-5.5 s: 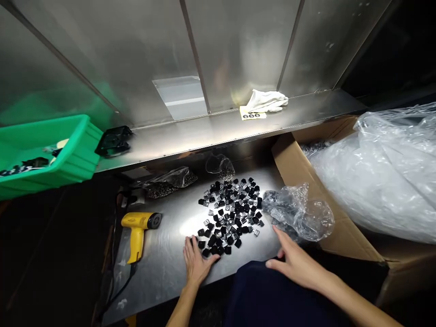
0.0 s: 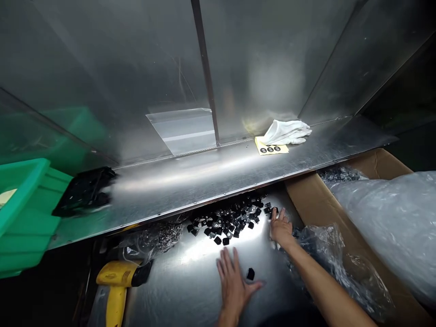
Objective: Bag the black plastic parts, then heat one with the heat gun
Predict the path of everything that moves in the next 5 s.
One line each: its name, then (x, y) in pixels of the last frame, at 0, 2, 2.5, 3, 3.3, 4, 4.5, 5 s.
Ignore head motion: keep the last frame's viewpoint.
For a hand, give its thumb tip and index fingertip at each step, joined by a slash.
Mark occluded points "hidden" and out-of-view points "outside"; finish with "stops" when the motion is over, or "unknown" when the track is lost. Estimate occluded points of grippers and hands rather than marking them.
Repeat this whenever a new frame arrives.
clear parts bag with white label: (337, 268) (349, 301) outside (291, 326) (285, 314) outside outside outside
left hand: (256, 275)/(231, 247) (293, 253)/(297, 250) (249, 320)/(237, 279) unknown

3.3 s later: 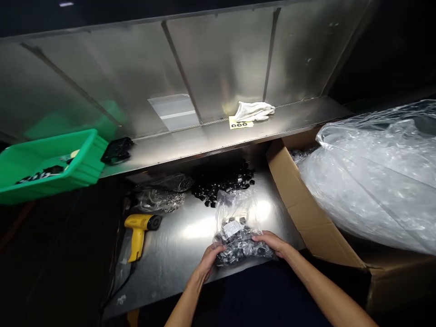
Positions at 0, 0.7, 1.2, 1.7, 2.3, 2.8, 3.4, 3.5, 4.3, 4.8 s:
clear parts bag with white label: (237, 232) (212, 239) (209, 242) (213, 244) (213, 244) (214, 244) (215, 245) (215, 242) (217, 249) (219, 243)
left hand: (227, 246)/(227, 245) (199, 256)/(207, 244) (200, 260)/(206, 250) (194, 246)/(196, 250) (207, 236)/(214, 239) (207, 238)/(215, 241) (209, 238)/(216, 243) (209, 233)/(214, 237) (204, 232)/(209, 235) (207, 273)/(203, 257)
right hand: (255, 237)/(253, 238) (228, 240)/(226, 242) (227, 240)/(226, 243) unknown

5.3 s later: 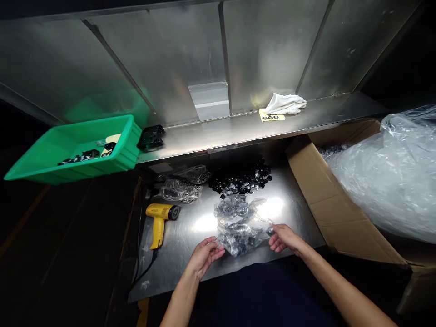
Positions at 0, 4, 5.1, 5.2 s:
clear parts bag with white label: (242, 227) (185, 250) (191, 241) (191, 241)
small black plastic part: hidden (278, 213) (252, 247) (255, 246)
left hand: (220, 243)/(217, 239) (166, 272)/(172, 261) (248, 245)/(250, 243) (251, 244)/(255, 242)
right hand: (269, 223)/(270, 234) (277, 216)/(277, 208) (255, 251)/(250, 244) (257, 251)/(252, 244)

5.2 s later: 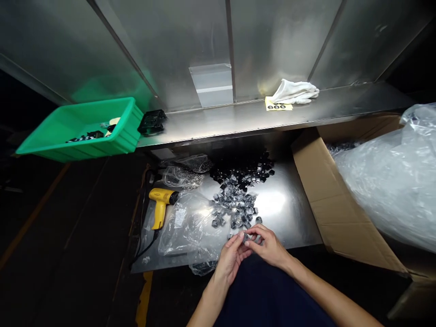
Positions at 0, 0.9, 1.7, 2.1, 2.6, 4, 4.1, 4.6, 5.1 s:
small black plastic part: (246, 237) (249, 236) (256, 225) (264, 225) (264, 227) (261, 191) stops
small black plastic part: (259, 220) (259, 220) (259, 220) (259, 220) (259, 220) (242, 235) (242, 235) (258, 229) (261, 222)
left hand: (243, 234)/(248, 233) (249, 232)/(245, 229) (251, 226)/(252, 226) (238, 226)/(242, 226) unknown
right hand: (248, 242)/(245, 235) (268, 227)/(265, 221) (259, 220)/(253, 221) (262, 219)/(257, 218) (258, 224)/(259, 220) (258, 237)/(257, 239) (259, 233)/(258, 234) (258, 220)/(251, 221) (261, 216)/(257, 215)

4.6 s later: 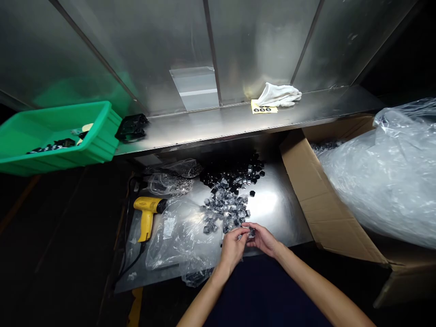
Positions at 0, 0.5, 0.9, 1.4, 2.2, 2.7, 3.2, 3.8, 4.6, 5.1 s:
small black plastic part: (251, 233) (254, 226) (254, 216) (258, 218) (258, 218) hidden hidden hidden hidden hidden
small black plastic part: hidden hidden hidden (243, 227) (246, 233) (249, 239) stops
small black plastic part: hidden hidden hidden hidden (249, 215) (251, 214) (242, 225) (242, 228) (253, 235) hidden
left hand: (247, 234)/(252, 232) (237, 226)/(241, 223) (247, 243)/(238, 250) (240, 228)/(240, 226) (243, 233)/(240, 232) (239, 222)/(241, 221) (240, 226)/(239, 223) (237, 228)/(236, 228) (235, 229)/(235, 227) (242, 243)/(237, 239)
right hand: (250, 224)/(243, 226) (253, 220)/(249, 219) (252, 216)/(249, 211) (250, 229)/(250, 229) (257, 228)/(257, 226) (253, 221)/(251, 215) (246, 230)/(244, 231) (248, 226)/(248, 226) (251, 230)/(251, 231) (247, 222)/(243, 221)

